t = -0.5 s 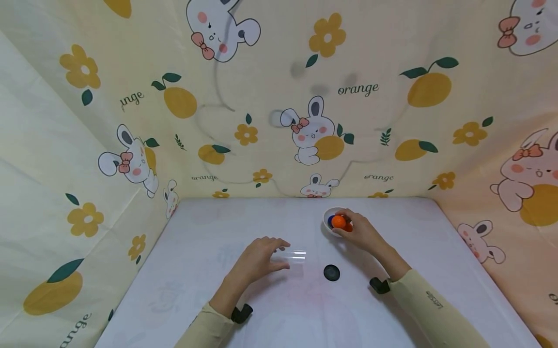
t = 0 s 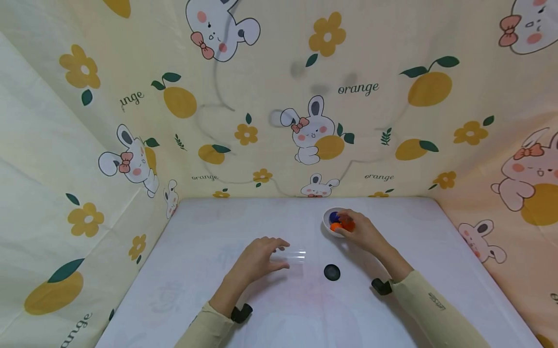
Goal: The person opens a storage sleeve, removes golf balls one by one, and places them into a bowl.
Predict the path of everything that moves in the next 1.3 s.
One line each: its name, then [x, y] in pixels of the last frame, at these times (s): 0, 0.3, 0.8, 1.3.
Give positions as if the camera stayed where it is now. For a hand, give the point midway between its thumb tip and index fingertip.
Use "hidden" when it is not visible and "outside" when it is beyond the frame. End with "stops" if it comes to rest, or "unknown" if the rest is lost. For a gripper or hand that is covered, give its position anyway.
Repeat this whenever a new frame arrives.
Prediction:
clear plastic storage sleeve: [289, 257] [287, 255] [283, 249] [278, 244]
left hand: [294, 256] [293, 254] [291, 248] [287, 244]
right hand: [343, 223] [344, 224] [349, 226] [357, 231]

